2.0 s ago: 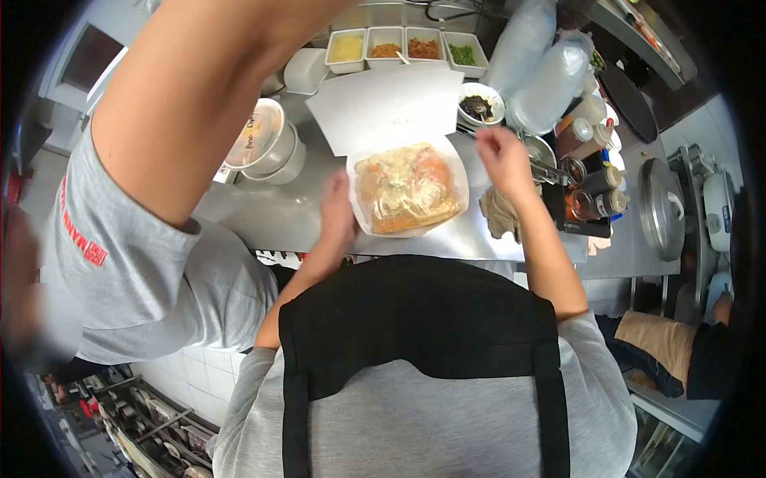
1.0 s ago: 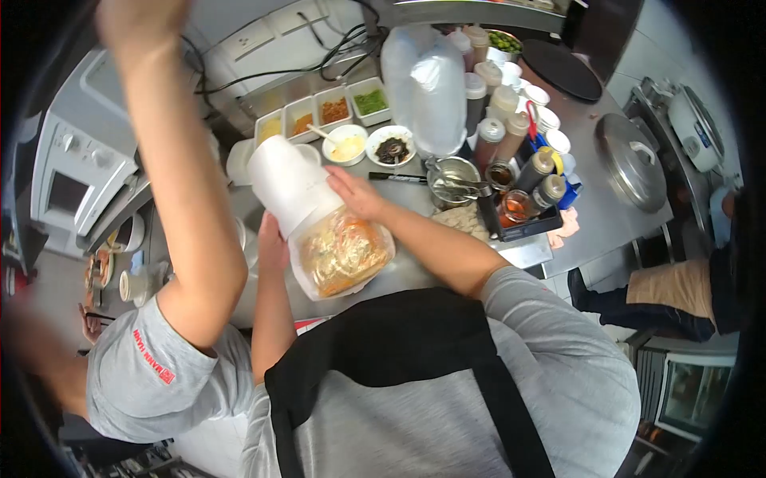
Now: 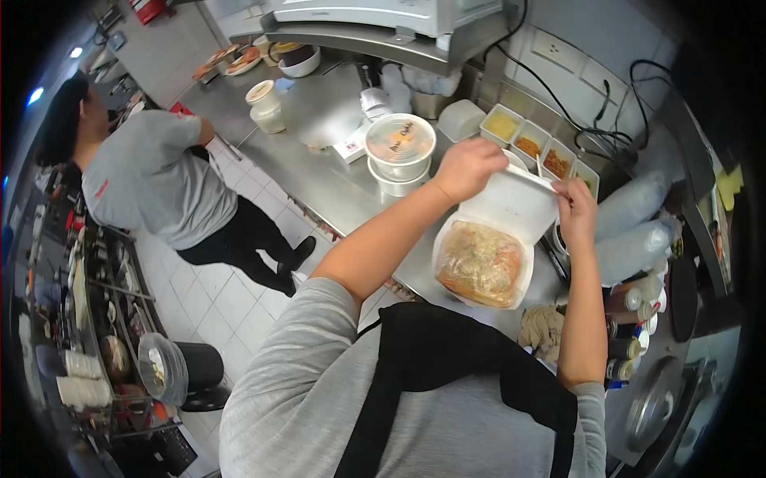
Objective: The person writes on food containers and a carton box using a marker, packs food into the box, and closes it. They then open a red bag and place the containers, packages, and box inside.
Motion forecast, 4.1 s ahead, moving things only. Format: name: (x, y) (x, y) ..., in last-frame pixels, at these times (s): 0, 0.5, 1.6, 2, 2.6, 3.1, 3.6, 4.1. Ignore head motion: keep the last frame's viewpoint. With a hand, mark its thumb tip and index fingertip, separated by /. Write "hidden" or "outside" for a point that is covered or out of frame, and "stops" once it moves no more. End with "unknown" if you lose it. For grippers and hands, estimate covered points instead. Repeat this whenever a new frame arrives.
large white Mann Hann carton box: (491, 243) (492, 250) (487, 264) (488, 263) (497, 267) (494, 267) (486, 268) (485, 272)
left hand: (496, 168)/(502, 157) (509, 173)/(500, 164) (441, 282)/(444, 274) (460, 296)/(468, 287) (466, 295)/(473, 294) (463, 297)/(468, 291) (452, 297)/(460, 290) (457, 293)/(466, 281)
right hand: (557, 191)/(559, 184) (547, 190)/(549, 185) (512, 315)/(517, 307) (492, 314)/(496, 306) (618, 354)/(622, 351) (627, 367)/(621, 376) (625, 392)/(621, 385) (611, 388)/(611, 383)

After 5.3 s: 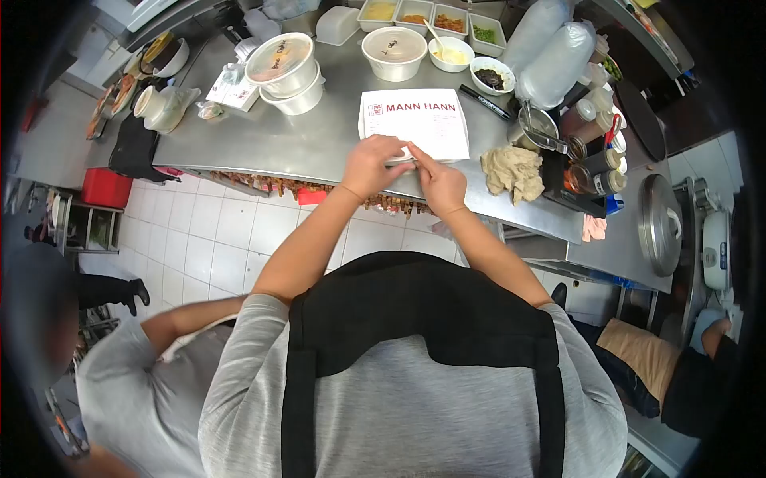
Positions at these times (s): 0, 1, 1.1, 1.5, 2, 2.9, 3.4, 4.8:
large white Mann Hann carton box: (414, 124) (394, 122) (395, 121) (398, 122) (407, 124) (412, 126) (398, 127) (400, 128)
left hand: (405, 155)/(401, 144) (394, 179)/(404, 154) (395, 176)/(404, 155) (395, 173)/(403, 158) (397, 172)/(404, 162) (395, 172)/(404, 163) (385, 180)/(386, 169) (363, 92)/(356, 87)
right hand: (424, 165)/(416, 144) (419, 175)/(412, 155) (417, 172)/(412, 156) (429, 169)/(430, 160) (649, 156)/(649, 159) (621, 216)/(617, 212) (626, 229)/(625, 226) (415, 188)/(428, 174)

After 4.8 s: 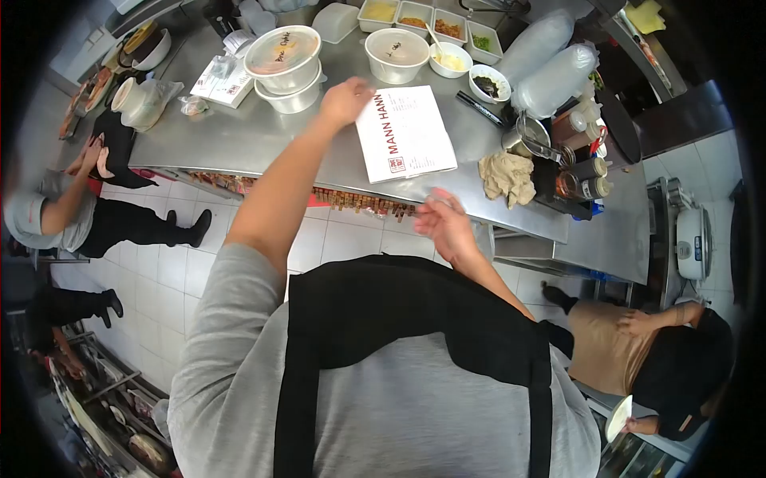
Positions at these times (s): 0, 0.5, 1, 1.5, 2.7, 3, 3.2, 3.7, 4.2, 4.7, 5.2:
large white Mann Hann carton box: (406, 133) (407, 131) (408, 133) (435, 136) (437, 137) (434, 135) (432, 136) (435, 136) (412, 135) stops
left hand: (370, 93)/(362, 88) (436, 216)/(431, 199) (389, 158)/(368, 141) (463, 166)/(461, 125) (446, 188)/(453, 176) (441, 186)/(448, 175) (440, 186)/(445, 176) (411, 117)/(398, 111) (404, 149)/(397, 118) (440, 128)/(435, 104) (398, 93)/(393, 56)
right hand: (426, 193)/(434, 179) (428, 112)/(438, 93) (631, 165)/(631, 156) (596, 192)/(591, 200) (600, 213)/(605, 190) (472, 176)/(482, 168) (458, 180)/(459, 170) (465, 185)/(486, 166) (436, 134)/(447, 105) (481, 115)/(482, 104) (493, 105)/(494, 85)

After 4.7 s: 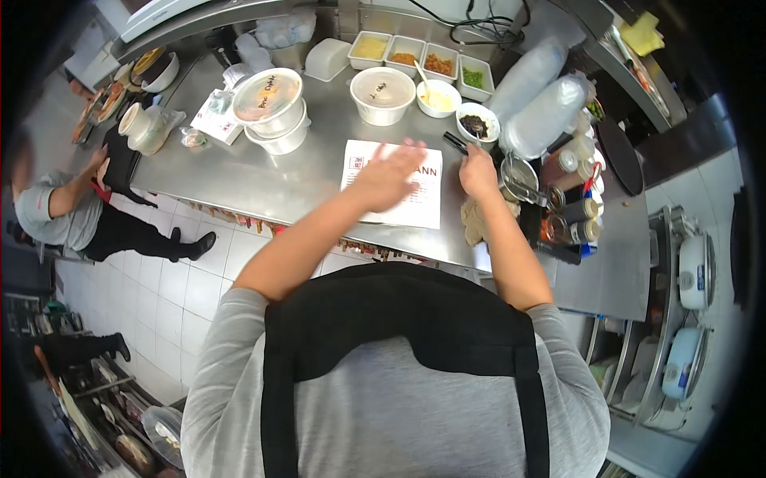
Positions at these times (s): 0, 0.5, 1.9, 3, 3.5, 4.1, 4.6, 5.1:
black marker: (461, 146) (467, 147) (408, 143) (425, 146) (431, 147) (435, 148) (443, 148) (385, 144)
black marker cap: hidden hidden (315, 181) (319, 182) (318, 182) (317, 181) (336, 189) (329, 161)
left hand: (414, 177)/(413, 150) (367, 145)/(364, 105) (323, 187)/(320, 177) (325, 189)/(321, 181) unknown
right hand: (464, 158)/(467, 146) (466, 154)/(468, 131) (380, 125)/(388, 136) (402, 125)/(408, 137) (408, 126)/(414, 139) (413, 127)/(419, 140) (424, 128)/(428, 142) (362, 113)/(359, 131)

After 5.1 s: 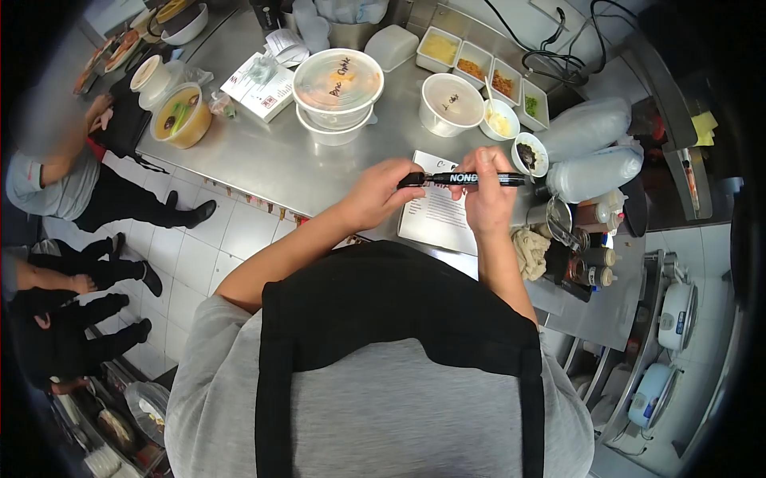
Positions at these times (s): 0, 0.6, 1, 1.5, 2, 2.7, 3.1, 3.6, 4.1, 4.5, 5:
black marker: (476, 179) (509, 195) (525, 204) hidden hidden hidden hidden hidden hidden (512, 185) (512, 185)
clear tub of yellow soup: (181, 116) (181, 116) (181, 116) (181, 116) (182, 116) (220, 78) (242, 53) stops
small white carton box with rubber band: (260, 87) (260, 87) (260, 87) (260, 87) (248, 85) (247, 125) (260, 134) (245, 125) (245, 124) (252, 128) (262, 132)
small clear condiment packet with green citrus: (223, 105) (223, 105) (223, 105) (223, 105) (223, 105) (223, 105) (223, 105) (203, 132) (227, 123) stops
left hand: (421, 194)/(422, 176) (479, 288)/(514, 247) (428, 198)/(424, 172) (173, 165)/(156, 164) (177, 142)/(155, 131) (206, 95)/(187, 84) (217, 83)/(201, 67) (196, 139)/(193, 117) (186, 105)/(172, 93) (152, 100)/(153, 98) (155, 118)/(155, 110)
right hand: (479, 152)/(467, 167) (496, 291)/(529, 286) (535, 217)/(537, 214) (426, 160)/(428, 153) (244, 111)/(258, 57) (242, 163)/(246, 99) (250, 169)/(253, 107) (244, 153)/(236, 93) (233, 135)/(242, 99) (241, 109)/(243, 85) (250, 119)/(251, 100)

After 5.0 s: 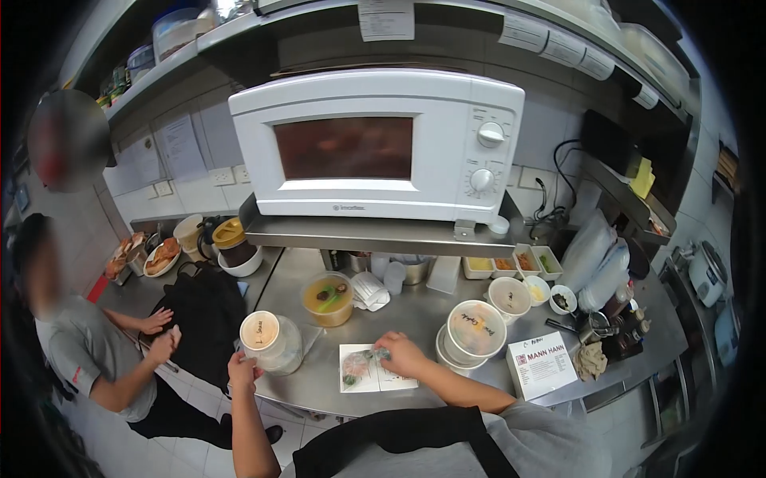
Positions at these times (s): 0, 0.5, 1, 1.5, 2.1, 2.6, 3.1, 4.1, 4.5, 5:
red bag: (441, 429) (441, 429) (441, 429) (441, 429) (441, 429) (433, 431) (422, 433) (439, 424) (443, 423) (457, 424)
left hand: (252, 356)/(246, 347) (278, 381)/(266, 377) (353, 395)/(357, 397) (428, 407)/(432, 411) (435, 446)/(441, 448) (448, 440)/(447, 442) (442, 428)/(435, 423) (429, 392)/(430, 387) (437, 390)/(434, 386) (447, 435)/(447, 425)
right hand: (382, 362)/(377, 346) (389, 375)/(385, 347) (443, 403)/(435, 388) (547, 391)/(545, 380) (557, 388)/(563, 373) (573, 383)/(576, 368) (573, 383)/(575, 370) (568, 383)/(568, 371) stops

